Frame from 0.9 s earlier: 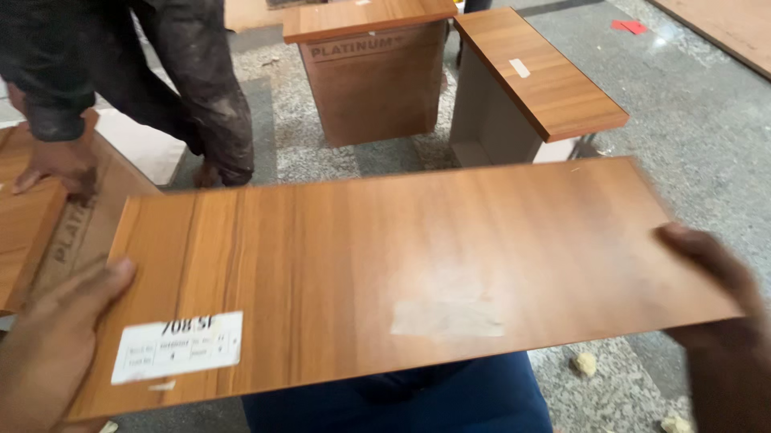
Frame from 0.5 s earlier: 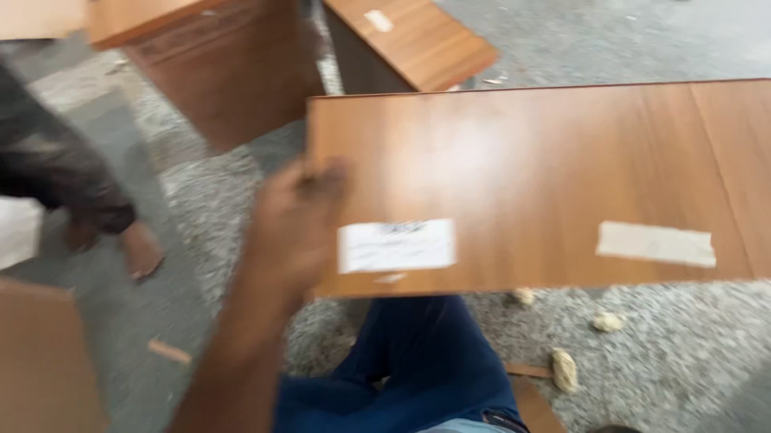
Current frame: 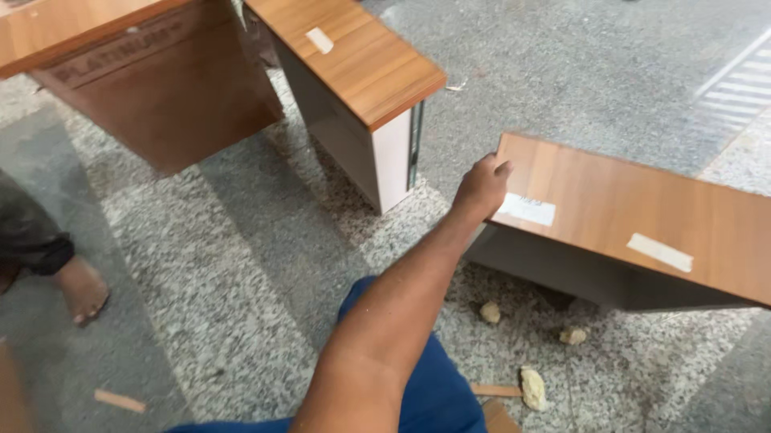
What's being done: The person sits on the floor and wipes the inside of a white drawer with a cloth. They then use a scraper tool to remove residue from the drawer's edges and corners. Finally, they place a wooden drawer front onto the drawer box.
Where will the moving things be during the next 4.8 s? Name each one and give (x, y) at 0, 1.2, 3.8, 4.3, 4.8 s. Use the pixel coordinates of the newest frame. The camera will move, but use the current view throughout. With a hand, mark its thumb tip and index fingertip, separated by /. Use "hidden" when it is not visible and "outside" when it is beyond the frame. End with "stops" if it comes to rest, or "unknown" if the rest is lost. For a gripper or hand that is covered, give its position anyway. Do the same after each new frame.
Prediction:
wood-front drawer with white label: (638, 241) (491, 272) stops
white drawer with wooden front: (157, 78) (157, 78) (198, 66) (186, 77) (161, 159)
left hand: (510, 165)/(499, 162) (303, 344)/(309, 323) unknown
right hand: (499, 321)/(504, 305) (417, 308)/(434, 289) (151, 55)/(154, 63) (115, 72)/(117, 80) (131, 206)/(138, 208)

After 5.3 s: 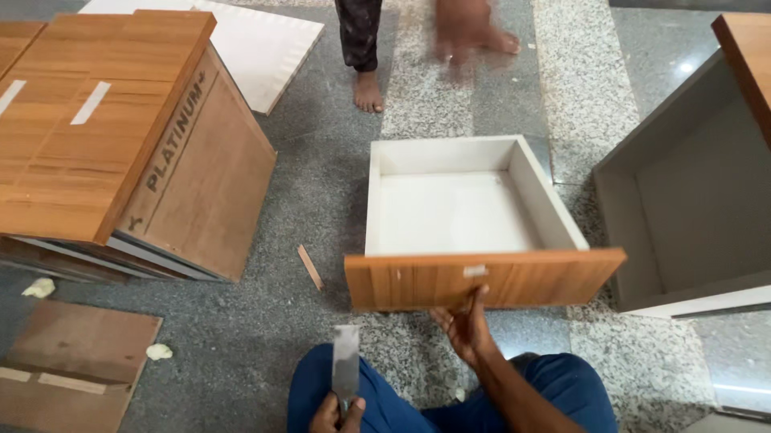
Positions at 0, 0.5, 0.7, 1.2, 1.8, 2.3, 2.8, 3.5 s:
white drawer with wooden front: (470, 229) (486, 249) (484, 252) (479, 249) (481, 258) stops
flat metal scraper chisel: (346, 375) (399, 288) (439, 310) (458, 335) (412, 325) (387, 359) (409, 361) (492, 350)
left hand: (359, 362)/(359, 364) (398, 310)/(391, 299) (419, 325)/(422, 310) (438, 349)/(443, 331) (415, 343)/(408, 327) (389, 344)/(395, 339) (410, 345)/(417, 342) (453, 362)/(452, 359)
right hand: (491, 290)/(455, 283) (521, 333)/(482, 329) (526, 337)/(481, 336) (526, 340)/(503, 335) (448, 308)/(453, 287) (420, 329)/(421, 312) (444, 375)/(436, 347) (498, 390)/(495, 366)

